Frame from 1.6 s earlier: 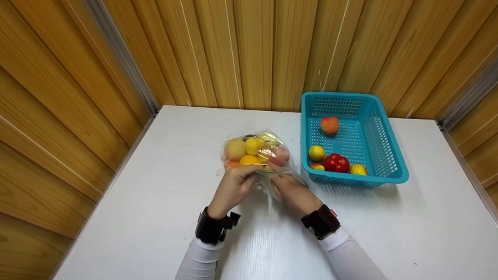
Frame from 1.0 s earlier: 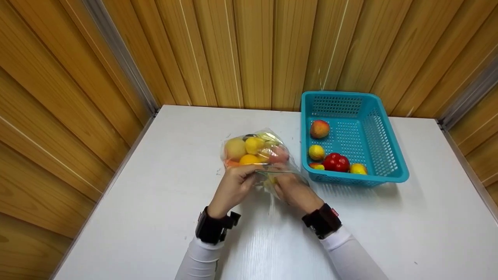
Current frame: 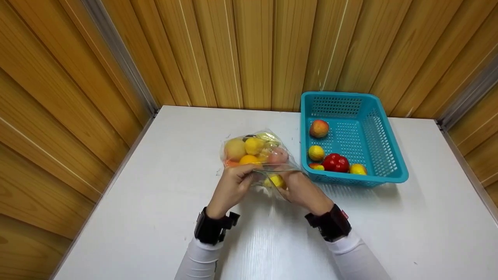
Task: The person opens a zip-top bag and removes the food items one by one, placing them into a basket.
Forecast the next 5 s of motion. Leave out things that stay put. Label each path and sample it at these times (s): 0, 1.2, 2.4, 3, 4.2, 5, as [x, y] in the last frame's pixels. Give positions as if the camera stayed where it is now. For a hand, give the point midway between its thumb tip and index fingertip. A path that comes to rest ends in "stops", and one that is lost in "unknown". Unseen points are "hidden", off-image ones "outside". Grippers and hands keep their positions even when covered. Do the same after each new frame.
yellow pear with stem: [275, 181] [314, 175] [377, 158] [376, 163] [376, 170] [376, 170]
right hand: [276, 178] [316, 176] [382, 157] [379, 163] [357, 153] [298, 187]

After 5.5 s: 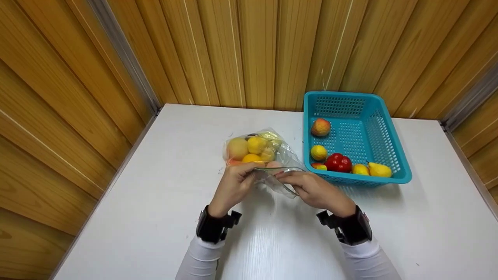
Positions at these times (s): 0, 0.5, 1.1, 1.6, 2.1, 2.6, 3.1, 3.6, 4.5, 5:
pinkish-red apple: [274, 170] [274, 170] [276, 170] [276, 170] [278, 175] [278, 177] [281, 177] [288, 182] [310, 179] [330, 160]
right hand: [286, 184] [276, 176] [272, 177] [270, 178] [275, 181] [276, 179] [279, 179] [289, 184] [311, 181] [334, 161]

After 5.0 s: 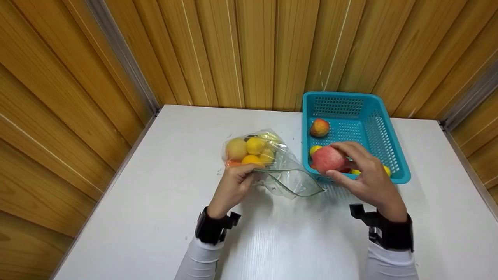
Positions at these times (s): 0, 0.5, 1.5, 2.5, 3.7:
pinkish-red apple: [328, 161] [339, 145] [338, 147] [351, 122] [351, 122]
right hand: [333, 162] [344, 144] [347, 146] [344, 144] [286, 188]

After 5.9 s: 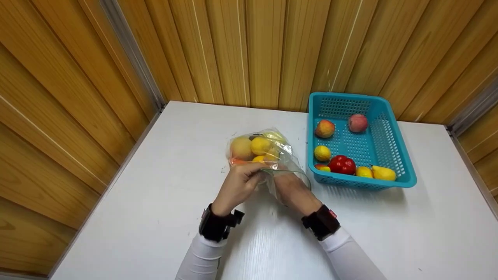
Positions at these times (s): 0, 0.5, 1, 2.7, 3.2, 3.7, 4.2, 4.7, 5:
large orange: hidden [260, 161] [263, 163] hidden [279, 183] [291, 183] [303, 185] [322, 181] [335, 169]

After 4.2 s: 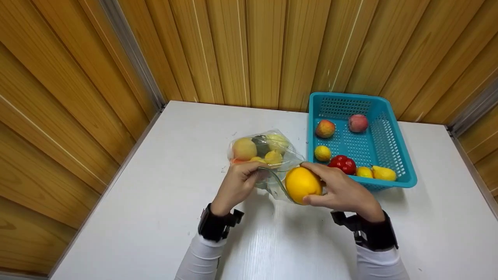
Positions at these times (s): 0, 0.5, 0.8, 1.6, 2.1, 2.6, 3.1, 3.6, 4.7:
large orange: [303, 185] [322, 181] [335, 169] [351, 134] [336, 129] [331, 137] [325, 136] stops
right hand: [304, 185] [324, 179] [340, 167] [355, 129] [340, 128] [336, 136] [337, 138] [337, 137] [317, 154]

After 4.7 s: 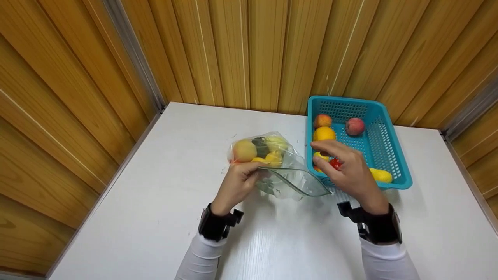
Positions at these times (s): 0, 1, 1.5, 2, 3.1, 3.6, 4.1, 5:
bumpy yellow lemon: [273, 159] [273, 159] [273, 159] [273, 159] [274, 163] [276, 166] [283, 172] [298, 185]
right hand: [317, 155] [296, 189] [279, 178] unknown

